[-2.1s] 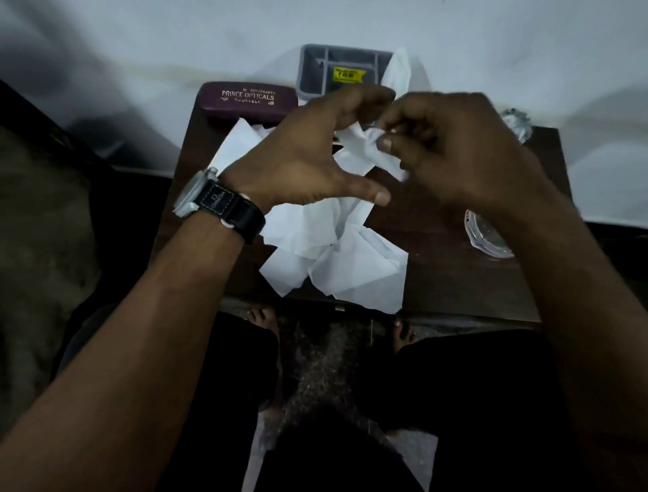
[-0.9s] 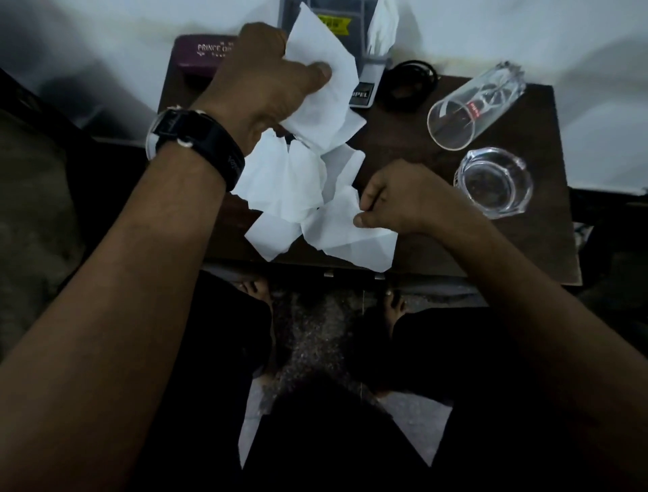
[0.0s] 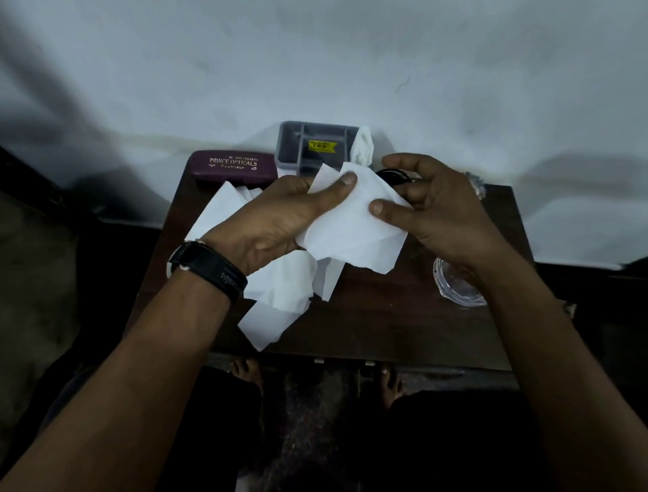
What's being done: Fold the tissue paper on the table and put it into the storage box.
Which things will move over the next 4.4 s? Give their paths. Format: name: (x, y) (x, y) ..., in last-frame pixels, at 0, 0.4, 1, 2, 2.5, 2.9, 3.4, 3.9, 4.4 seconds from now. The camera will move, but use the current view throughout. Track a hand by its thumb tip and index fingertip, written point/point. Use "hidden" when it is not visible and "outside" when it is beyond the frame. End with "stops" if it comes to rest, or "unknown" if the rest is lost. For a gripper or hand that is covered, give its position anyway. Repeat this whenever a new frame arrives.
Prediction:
white tissue paper stack: (344, 211) (353, 200) (353, 214) (342, 215) (342, 209) (332, 194) (289, 175) (295, 172) (342, 207)
white tissue sheet: (359, 223) (361, 201) (356, 214) (403, 144) (341, 207) hidden hidden hidden hidden
white tissue sheet: hidden hidden hidden (330, 272) (330, 272) (330, 272) (333, 271) (349, 206) (349, 212)
left hand: (349, 179)/(356, 199) (325, 147)/(352, 173) (339, 151)/(360, 182) (317, 164)/(334, 178) (337, 180)/(359, 190) (337, 185)/(332, 180) (292, 186)/(281, 179) (306, 182)/(303, 173) (332, 207)/(338, 194)
right hand: (373, 208)/(384, 165) (391, 188)/(386, 141) (369, 198)/(384, 146) (430, 144)/(450, 121) (380, 221)/(365, 212) (384, 214)/(371, 182) (343, 276)/(328, 258) (383, 202)/(376, 192) (362, 192)/(373, 154)

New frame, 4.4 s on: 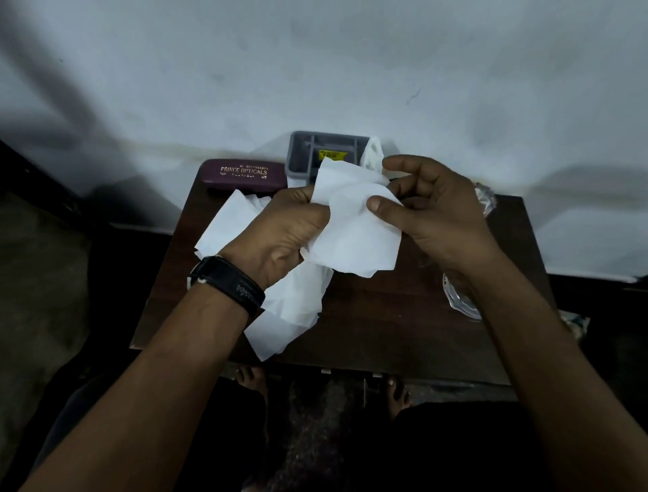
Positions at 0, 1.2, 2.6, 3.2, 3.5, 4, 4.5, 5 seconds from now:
white tissue paper stack: (352, 217) (354, 217) (366, 210) (359, 201) (353, 217) (355, 199) (346, 105) (336, 119)
white tissue sheet: (359, 223) (355, 200) hidden hidden hidden hidden hidden hidden
left hand: (342, 217)/(348, 204) (355, 203)/(360, 198) (334, 211)/(355, 185) (345, 196)/(336, 172) (367, 213)/(348, 172) (356, 216)/(337, 171) (319, 193)/(282, 163) (314, 191)/(285, 169)
right hand: (373, 203)/(384, 165) (371, 189)/(400, 130) (392, 205)/(388, 184) (404, 183)/(390, 166) (371, 193)/(359, 178) (366, 195)/(381, 161) (348, 108)/(341, 60) (356, 112)/(327, 89)

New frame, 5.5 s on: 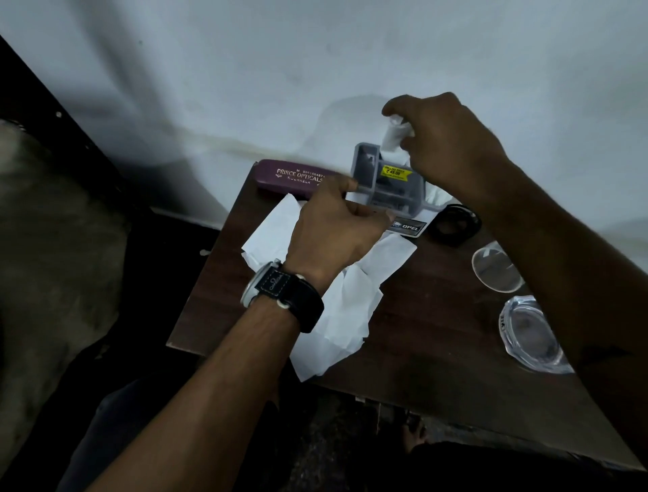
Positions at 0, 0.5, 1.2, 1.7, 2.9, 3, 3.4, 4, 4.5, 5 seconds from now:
white tissue paper stack: (395, 138) (395, 145) (402, 152) stops
white tissue paper stack: (270, 232) (270, 232) (297, 234) (315, 235) (295, 222) (297, 223) (360, 172) (383, 209) (377, 203) (362, 194)
folded white tissue sheet: (390, 256) (390, 256) (390, 256) (386, 264) (401, 297) (402, 298) (416, 300) (416, 300) (416, 300) (408, 299)
left hand: (392, 210)/(360, 184) (394, 211)/(360, 184) (353, 199)/(337, 177) (300, 247)/(318, 222) (280, 237)/(268, 209) (283, 234)/(276, 214) (365, 185)/(373, 169) (362, 139)/(417, 181) (390, 216)/(386, 198) (374, 210)/(364, 194)
right hand: (420, 145)/(387, 111) (409, 152)/(383, 122) (425, 152)/(409, 132) (341, 306)/(368, 267) (399, 292)/(398, 262) (399, 282)/(399, 255) (445, 198)/(416, 190) (414, 214)/(412, 198) (420, 209)/(442, 187) (399, 287)/(417, 282)

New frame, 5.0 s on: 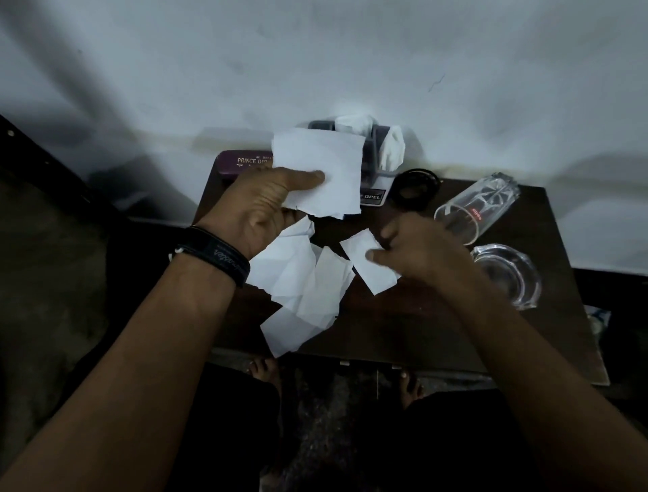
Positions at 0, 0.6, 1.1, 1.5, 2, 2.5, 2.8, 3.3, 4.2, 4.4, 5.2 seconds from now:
white tissue paper stack: (320, 170) (322, 175) (331, 171) (339, 178) (348, 188) (355, 191) (360, 191) (369, 181) (371, 173) (373, 181) (344, 172)
folded white tissue sheet: (369, 261) (381, 173) (383, 165) (385, 173) (384, 174) (383, 174) (385, 188) (374, 178) (372, 160) (375, 175) hidden
left hand: (326, 182)/(318, 169) (333, 182)/(327, 172) (355, 186)/(348, 172) (357, 184)/(349, 171) (358, 189)/(354, 179) (361, 190)/(360, 182) (367, 189)/(366, 180) (392, 200)/(384, 182) (352, 174)/(365, 174) (336, 146)/(365, 157) (343, 172)/(342, 159)
right hand: (365, 253)/(384, 247) (368, 194)/(373, 162) (386, 151)/(402, 133) (374, 163)/(408, 131) (404, 138)/(388, 157) (400, 132)/(387, 151) (380, 149)/(377, 175) (391, 144)/(382, 155) (415, 128)/(394, 140) (412, 137)/(403, 167) (358, 167)/(353, 174)

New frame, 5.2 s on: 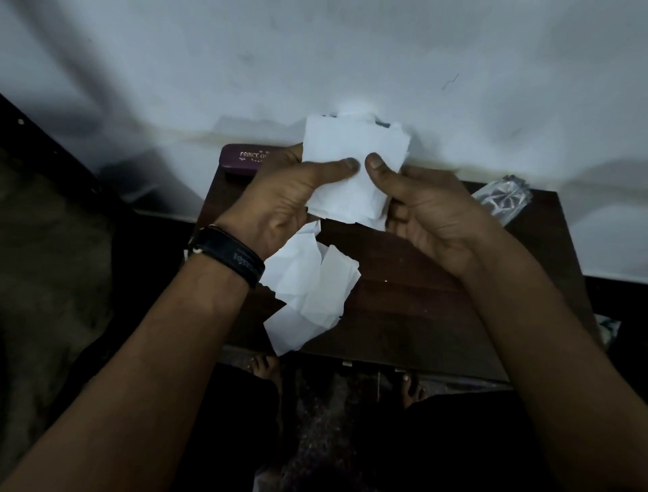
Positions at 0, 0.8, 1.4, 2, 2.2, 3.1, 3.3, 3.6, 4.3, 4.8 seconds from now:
white tissue paper stack: (353, 169) (206, 139) (212, 146) (219, 157) (252, 159) (324, 158) (322, 155) (341, 165) (344, 176) (354, 175)
folded white tissue sheet: (283, 185) (283, 185) (272, 200) (258, 139) (281, 150) (319, 150) hidden hidden hidden hidden
left hand: (352, 170)/(352, 157) (219, 136)/(212, 137) (221, 149)/(205, 141) (231, 157)/(212, 147) (265, 160)/(256, 150) (303, 108)/(340, 137) (323, 162)/(322, 145) (337, 168)/(338, 144) (293, 110)/(325, 145) (345, 149)/(346, 148)
right hand: (368, 165)/(363, 172) (338, 215)/(318, 173) (283, 211)/(307, 212) (289, 156)/(302, 154) (299, 171)/(313, 154) (339, 157)/(344, 142) (360, 131)/(387, 110) (357, 169)/(356, 152) (396, 187)/(370, 161) (391, 131)/(363, 132)

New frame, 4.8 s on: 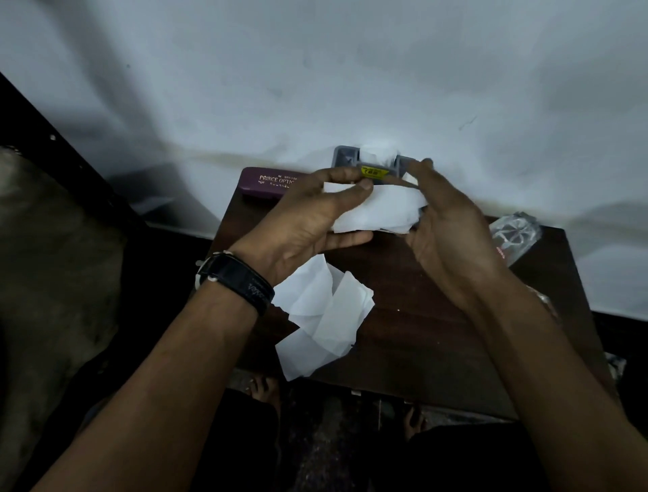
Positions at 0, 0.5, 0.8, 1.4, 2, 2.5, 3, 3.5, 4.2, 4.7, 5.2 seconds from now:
white tissue paper stack: (377, 208) (376, 206) (376, 205) (368, 202) (365, 199) (376, 144) (348, 128) (362, 149) (345, 144) (356, 150) (356, 151)
left hand: (371, 184)/(369, 182) (373, 197)/(377, 178) (373, 202)/(368, 173) (367, 199)/(363, 170) (366, 202)/(354, 171) (313, 183)/(287, 167) (299, 169)/(276, 165) (301, 168)/(279, 165) (300, 167)/(280, 164) (303, 169)/(284, 166) (342, 203)/(310, 145)
right hand: (416, 170)/(388, 168) (426, 159)/(380, 176) (454, 155)/(410, 166) (399, 193)/(390, 179) (383, 189)/(383, 177) (382, 128)/(386, 126) (356, 107)/(363, 101) (384, 131)/(383, 132) (354, 138)/(362, 127) (383, 131)/(381, 120) (378, 134)/(375, 128)

